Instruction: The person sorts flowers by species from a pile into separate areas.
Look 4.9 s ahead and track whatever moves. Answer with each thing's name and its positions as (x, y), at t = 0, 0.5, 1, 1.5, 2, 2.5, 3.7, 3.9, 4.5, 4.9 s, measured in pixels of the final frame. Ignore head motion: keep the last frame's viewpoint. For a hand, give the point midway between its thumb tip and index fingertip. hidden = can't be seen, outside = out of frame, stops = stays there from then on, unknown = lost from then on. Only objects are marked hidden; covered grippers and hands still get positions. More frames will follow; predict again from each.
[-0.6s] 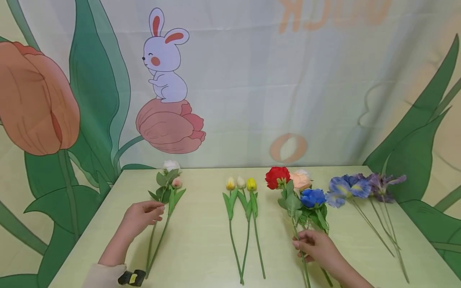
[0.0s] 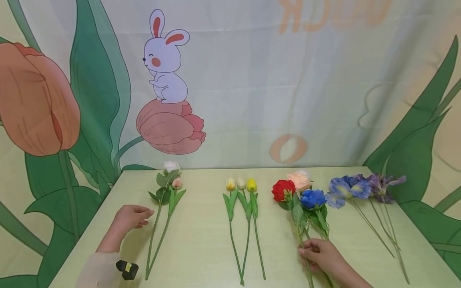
white rose: (161, 203) (161, 203) (161, 204) (157, 200) (154, 186) (168, 176) (243, 177) (248, 179) (297, 187) (312, 195)
left hand: (157, 206) (161, 210) (163, 214) (160, 210) (158, 201) (172, 198) (240, 204) (246, 207) (220, 203) (186, 199)
right hand: (292, 241) (295, 247) (295, 245) (295, 244) (306, 229) (306, 209) (246, 196) (245, 196) (278, 203) (301, 210)

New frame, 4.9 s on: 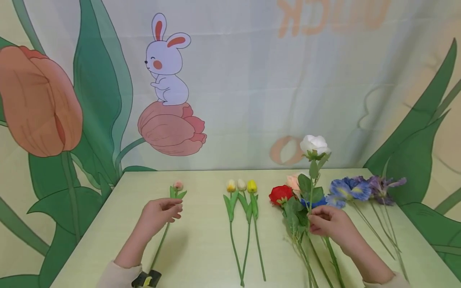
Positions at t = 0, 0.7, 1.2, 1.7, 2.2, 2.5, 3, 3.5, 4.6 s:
white rose: (311, 196) (308, 211) (307, 215) stops
pink tulip: (174, 198) (174, 198) (174, 198) (174, 198) (171, 217) (169, 217) (167, 203) (199, 193) (239, 193)
left hand: (186, 200) (163, 207) (163, 222) (166, 227) (171, 227) (170, 225) (171, 212) (198, 204) (237, 206)
right hand: (301, 211) (309, 233) (308, 238) (306, 240) (306, 240) (305, 240) (310, 228) (292, 209) (240, 197)

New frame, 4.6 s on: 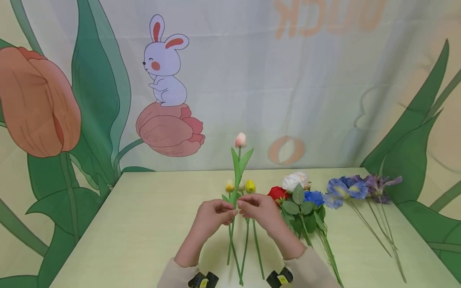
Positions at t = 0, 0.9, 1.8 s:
pink tulip: (236, 190) (241, 203) (239, 220)
left hand: (236, 206) (217, 204) (186, 204)
right hand: (238, 197) (241, 203) (239, 216)

